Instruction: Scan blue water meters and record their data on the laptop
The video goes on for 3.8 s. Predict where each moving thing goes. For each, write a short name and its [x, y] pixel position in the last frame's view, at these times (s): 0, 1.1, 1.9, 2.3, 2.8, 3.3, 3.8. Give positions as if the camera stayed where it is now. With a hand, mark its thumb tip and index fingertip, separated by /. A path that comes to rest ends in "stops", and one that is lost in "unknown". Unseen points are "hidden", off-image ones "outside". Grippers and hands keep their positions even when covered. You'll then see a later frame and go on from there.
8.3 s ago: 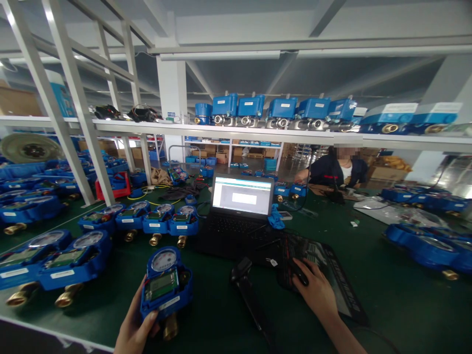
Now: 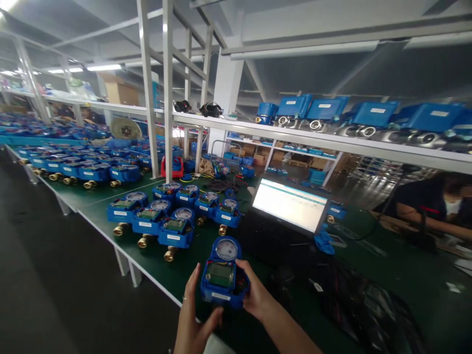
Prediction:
black computer mouse: [354, 315] [353, 313] [345, 306] [346, 307] [348, 309] [349, 308] [352, 306]
blue water meter: [223, 273] [213, 243] stops
left hand: [215, 302]/[197, 271] [207, 257]/[190, 238] [206, 258]/[194, 243] [209, 258]/[194, 243] stops
right hand: [234, 259]/[223, 266] [347, 312]/[353, 297] [339, 307]/[337, 290] [340, 308]/[338, 290] [340, 308]/[339, 291] [340, 308]/[339, 291] [332, 306]/[336, 289]

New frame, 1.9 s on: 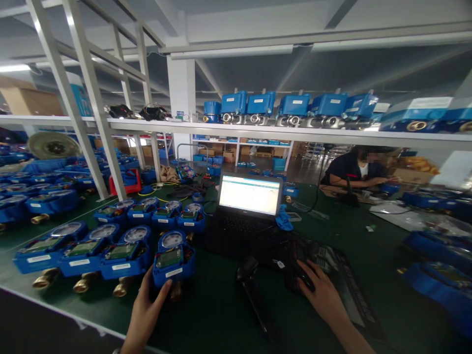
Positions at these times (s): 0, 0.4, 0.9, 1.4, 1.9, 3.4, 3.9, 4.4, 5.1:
black barcode scanner: [251, 283] [251, 283] [251, 283] [251, 283] [251, 283] [203, 323] [243, 284] stops
black computer mouse: [302, 275] [303, 276] [304, 277] [304, 276] [301, 276] [311, 289] [311, 289] [304, 273] [303, 275]
right hand: [300, 277]/[298, 262] [301, 278]/[298, 262] [301, 277]/[299, 262] [301, 278]/[299, 263] [292, 279]/[294, 263] [200, 348]/[208, 320] [258, 288]/[261, 268] [301, 274]/[302, 259] [302, 276]/[300, 263]

